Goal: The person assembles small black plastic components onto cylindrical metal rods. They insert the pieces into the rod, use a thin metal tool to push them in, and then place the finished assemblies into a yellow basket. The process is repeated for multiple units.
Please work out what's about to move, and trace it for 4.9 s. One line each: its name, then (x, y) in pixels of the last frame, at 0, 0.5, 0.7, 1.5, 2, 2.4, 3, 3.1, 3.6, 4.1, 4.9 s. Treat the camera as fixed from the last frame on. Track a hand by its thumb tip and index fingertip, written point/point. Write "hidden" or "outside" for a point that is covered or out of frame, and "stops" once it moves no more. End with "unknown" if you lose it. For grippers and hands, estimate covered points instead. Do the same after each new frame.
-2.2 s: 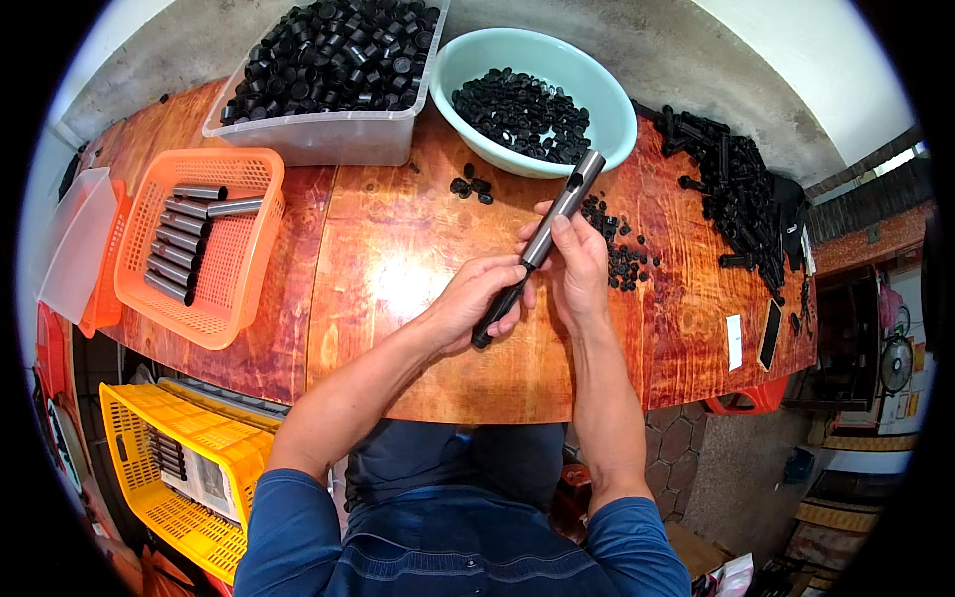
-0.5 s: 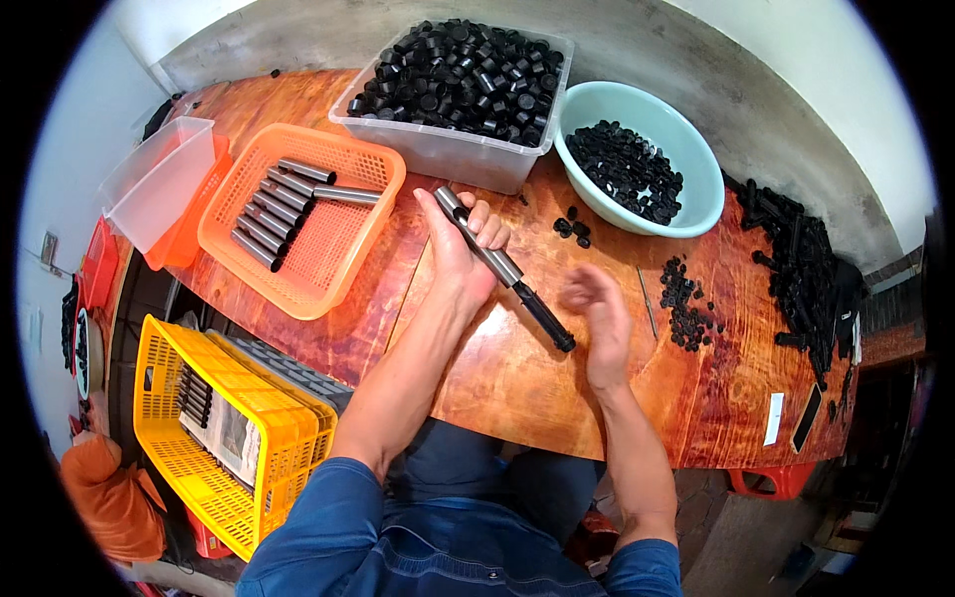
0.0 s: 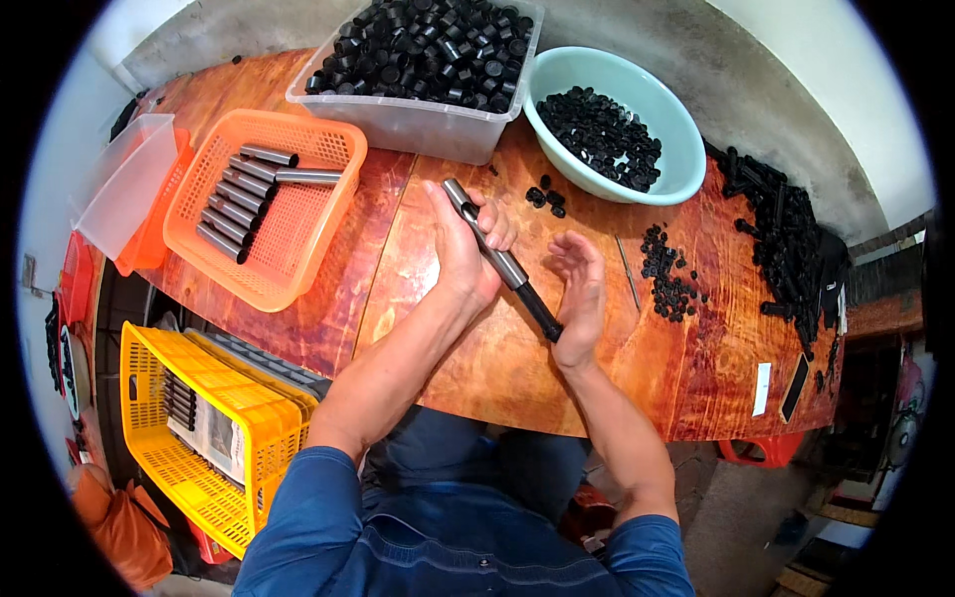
gray metal tube with side hole: (485, 234) (467, 226) (502, 240) (528, 242) (528, 245) (492, 221) (490, 224) (491, 225) (516, 254) (527, 264) (529, 254)
long black plastic insert: (539, 310) (534, 291) (547, 305) (557, 306) (555, 312) (533, 283) (531, 286) (530, 286) (551, 316) (554, 322) (536, 319)
left hand: (420, 183)/(474, 199) (406, 179)/(455, 195) (453, 192)/(500, 213) (520, 200)/(524, 207) (524, 204)/(524, 209) (470, 176)/(485, 182) (480, 181)/(484, 195) (480, 181)/(484, 196) (495, 198)/(515, 219) (507, 211)/(525, 234) (511, 202)/(548, 208)
right hand: (600, 280)/(572, 235) (622, 272)/(601, 226) (625, 270)/(598, 227) (610, 243)/(557, 228) (604, 244)/(555, 232) (546, 263)/(516, 284) (537, 270)/(519, 289) (536, 270)/(518, 289) (599, 254)/(558, 241) (609, 257)/(569, 241) (609, 256)/(581, 237)

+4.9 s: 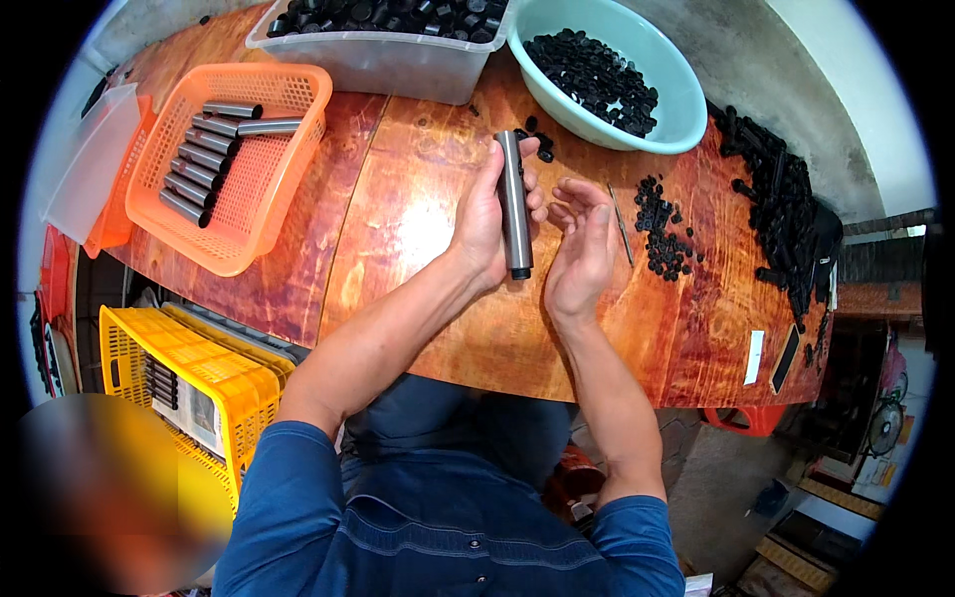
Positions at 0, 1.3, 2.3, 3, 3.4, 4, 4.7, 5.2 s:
gray metal tube with side hole: (513, 201) (548, 213) (547, 169) (548, 171) (504, 191) (515, 196) stops
round black plastic cap: hidden hidden hidden (472, 17) (430, 126) (441, 134) stops
left hand: (493, 144)/(535, 151) (570, 227)/(555, 189) (431, 30)/(444, 21) (464, 17)/outside (430, 129)/(423, 110) (452, 147)/(442, 125) (445, 137)/(444, 118) (449, 140)/(442, 114)
right hand: (603, 205)/(571, 183) (537, 228)/(565, 196) (537, 198)/(556, 175) (533, 198)/(557, 170) (505, 221)/(523, 191) (515, 225)/(529, 200) stops

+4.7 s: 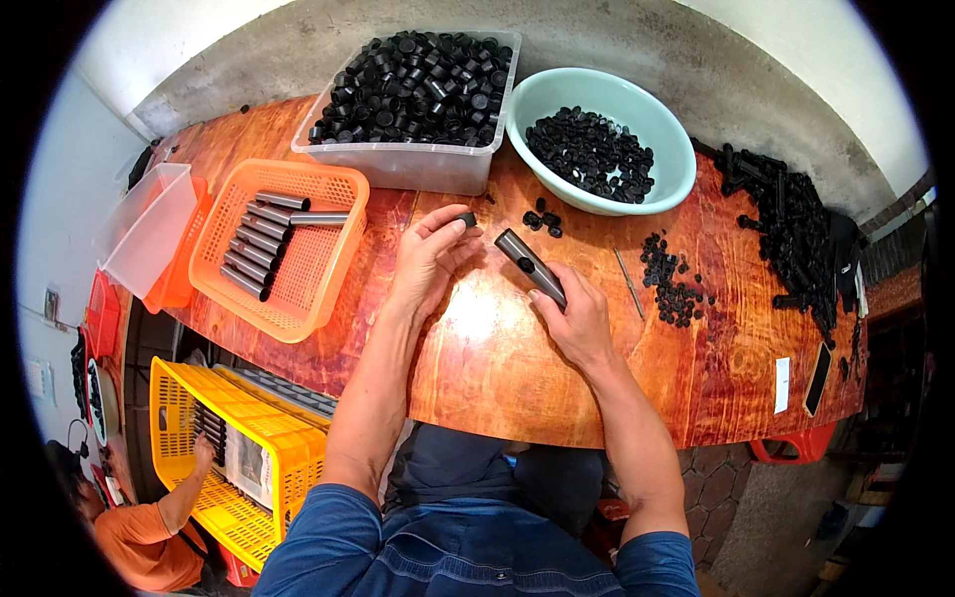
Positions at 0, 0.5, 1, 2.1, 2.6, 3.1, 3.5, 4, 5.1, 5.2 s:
gray metal tube with side hole: (533, 270) (531, 271) (531, 270) (526, 272) (525, 280) stops
round black plastic cap: (466, 221) (467, 221) (453, 214) (486, 238) (490, 246) (488, 244) (497, 242) (485, 252) (499, 235) (501, 236)
left hand: (465, 226)/(464, 209) (468, 229)/(461, 205) (455, 219)/(453, 202) (489, 239)/(496, 227) (480, 230)/(510, 230) (483, 229)/(496, 233) (486, 230)/(503, 226) (477, 226)/(516, 224) stops
right hand: (537, 294)/(547, 269) (537, 295)/(546, 271) (537, 295)/(546, 270) (534, 300)/(544, 274) (527, 303)/(539, 272) (525, 307)/(534, 285) (530, 301)/(539, 279) (522, 305)/(532, 280) (526, 293)/(516, 288) (525, 294)/(517, 289)

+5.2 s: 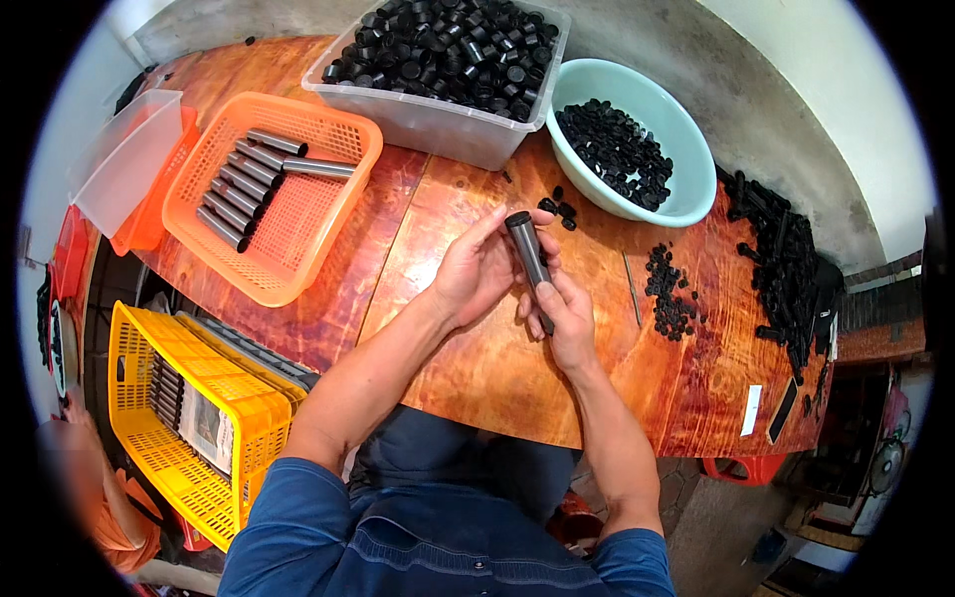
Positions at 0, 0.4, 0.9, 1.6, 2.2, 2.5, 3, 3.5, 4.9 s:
gray metal tube with side hole: (534, 272) (535, 263) (534, 272) (526, 269) (521, 258) (529, 258) (523, 257) (536, 273) (535, 277)
long black plastic insert: hidden hidden hidden hidden (527, 320) (532, 320) (509, 319) (516, 334) (510, 336)
thin metal tool: (631, 290) (631, 290) (631, 290) (631, 290) (631, 290) (631, 290) (623, 279) (643, 271) (596, 284)
left hand: (497, 203)/(541, 216) (508, 208)/(524, 209) (499, 204)/(546, 221) (504, 208)/(535, 240) (496, 201)/(529, 208) (510, 208)/(541, 212) (517, 226)/(542, 225) (533, 242)/(554, 252) (542, 246)/(560, 249)
right hand: (533, 284)/(523, 277) (528, 286)/(533, 271) (526, 291)/(544, 269) (522, 286)/(535, 271) (522, 288)/(527, 261) (536, 286)/(542, 269) (631, 287)/(638, 287) (647, 270)/(648, 254) (610, 286)/(594, 281)

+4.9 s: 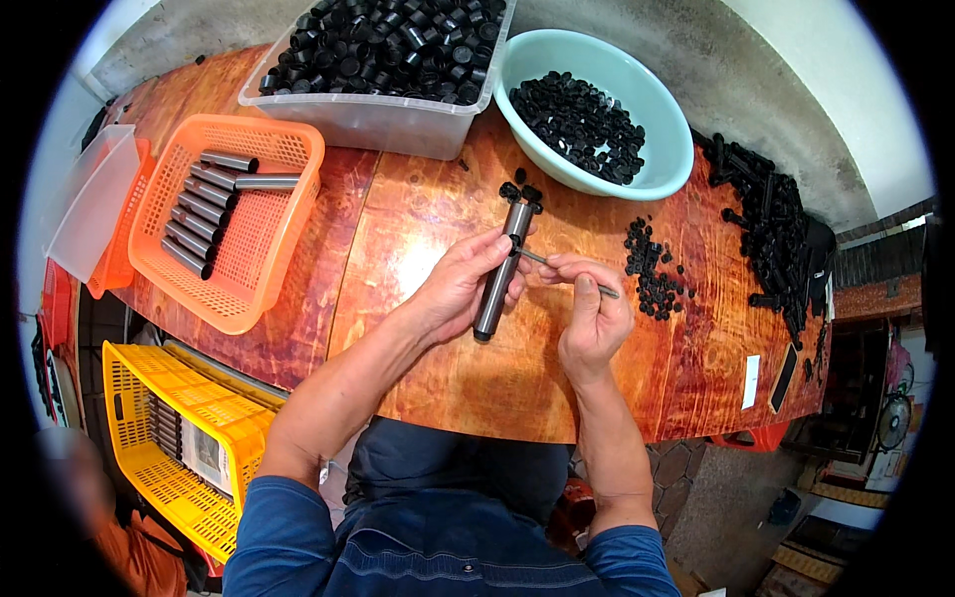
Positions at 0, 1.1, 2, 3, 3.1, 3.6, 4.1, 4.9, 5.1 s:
gray metal tube with side hole: (503, 269) (487, 250) (468, 265) (461, 228) (464, 229) (466, 226) (461, 228) (468, 234) (466, 236)
long black plastic insert: (482, 334) hidden hidden (476, 286) (479, 286) (478, 290) (466, 291) (461, 305) (459, 304)
thin metal tool: (567, 272) hidden (601, 310) stops
small black oval button: hidden hidden hidden hidden hidden (502, 245) (527, 233) (510, 238) (509, 238)
left hand: (505, 235)/(528, 236) (521, 267)/(510, 257) (468, 240)/(484, 229) (441, 193)/(474, 196) (443, 194)/(476, 198) (445, 194)/(478, 197) (444, 192)/(475, 197) (498, 232)/(489, 205) (501, 239)/(490, 204)
right hand: (583, 272)/(565, 268) (577, 257)/(589, 243) (475, 298)/(480, 249) (532, 221)/(537, 205) (529, 226)/(534, 215) (512, 242)/(511, 235) (533, 237)/(535, 230) (512, 246)/(510, 225) (510, 248)/(510, 227)

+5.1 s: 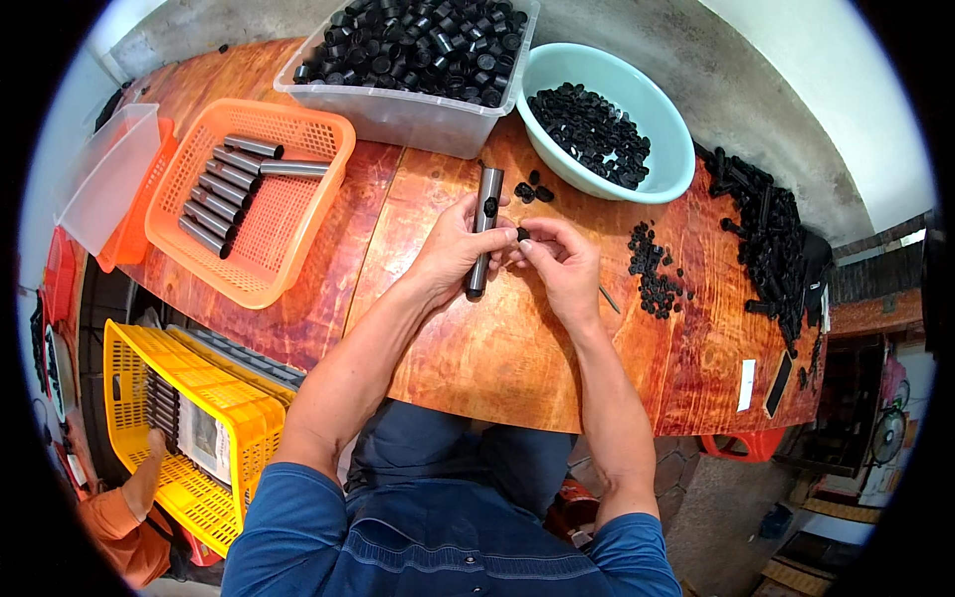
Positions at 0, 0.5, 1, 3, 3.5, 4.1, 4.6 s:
gray metal tube with side hole: (483, 230) (488, 234) (509, 252) (521, 250) (521, 250) (516, 243) (499, 254)
long black plastic insert: (473, 294) (475, 298) (486, 314) hidden hidden hidden hidden
left hand: (516, 233)/(506, 202) (509, 217)/(514, 210) (506, 217)/(524, 236) (533, 251)/(538, 248) (533, 248)/(540, 251) (520, 258)/(522, 230) (498, 267)/(508, 239)
right hand: (523, 244)/(524, 224) (523, 254)/(527, 228) (528, 248)/(532, 225) (545, 232)/(545, 211) (551, 228)/(562, 199) (537, 233)/(537, 216) (521, 251)/(518, 240)

